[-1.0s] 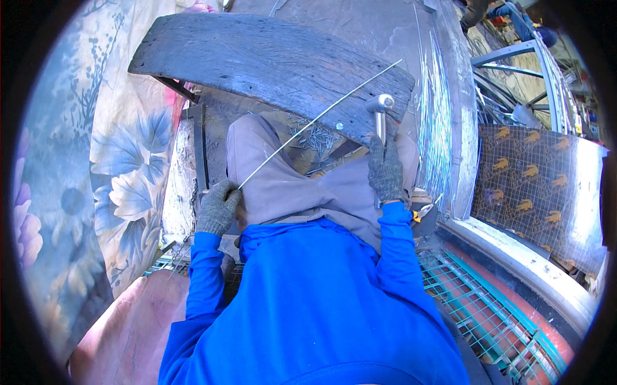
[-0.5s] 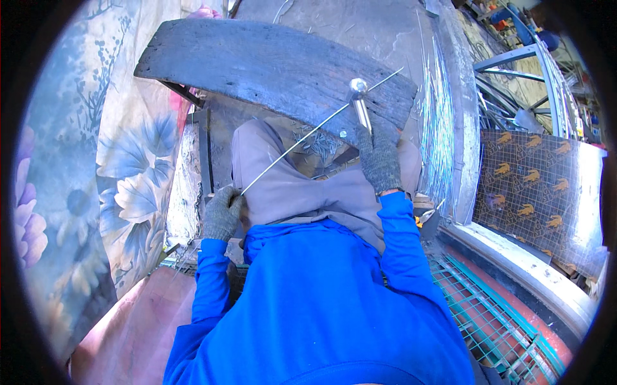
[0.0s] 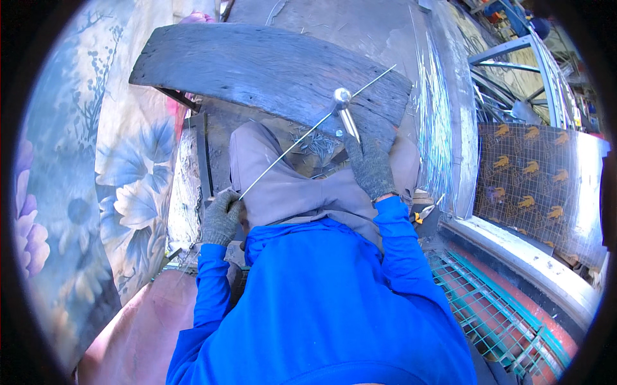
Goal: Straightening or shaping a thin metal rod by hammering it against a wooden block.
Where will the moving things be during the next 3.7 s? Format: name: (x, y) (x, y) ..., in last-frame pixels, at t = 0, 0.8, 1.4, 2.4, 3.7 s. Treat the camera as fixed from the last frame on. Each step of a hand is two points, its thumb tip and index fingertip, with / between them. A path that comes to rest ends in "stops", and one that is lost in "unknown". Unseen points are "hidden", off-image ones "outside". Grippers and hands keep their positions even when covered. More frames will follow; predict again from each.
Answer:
thin metal rod: (314, 128) (302, 138) (301, 140) (292, 144) (340, 93)
shiny steel hammer: (347, 115) (365, 103) (381, 88) (370, 84) (373, 99)
left hand: (239, 206)/(237, 201) (228, 216)/(225, 212) (224, 226)/(222, 223) (223, 231)/(222, 229) (271, 176)/(278, 178)
right hand: (346, 146)/(356, 141) (363, 131)/(370, 131) (375, 117)/(383, 115) (365, 105)/(374, 106) (378, 119)/(388, 119)

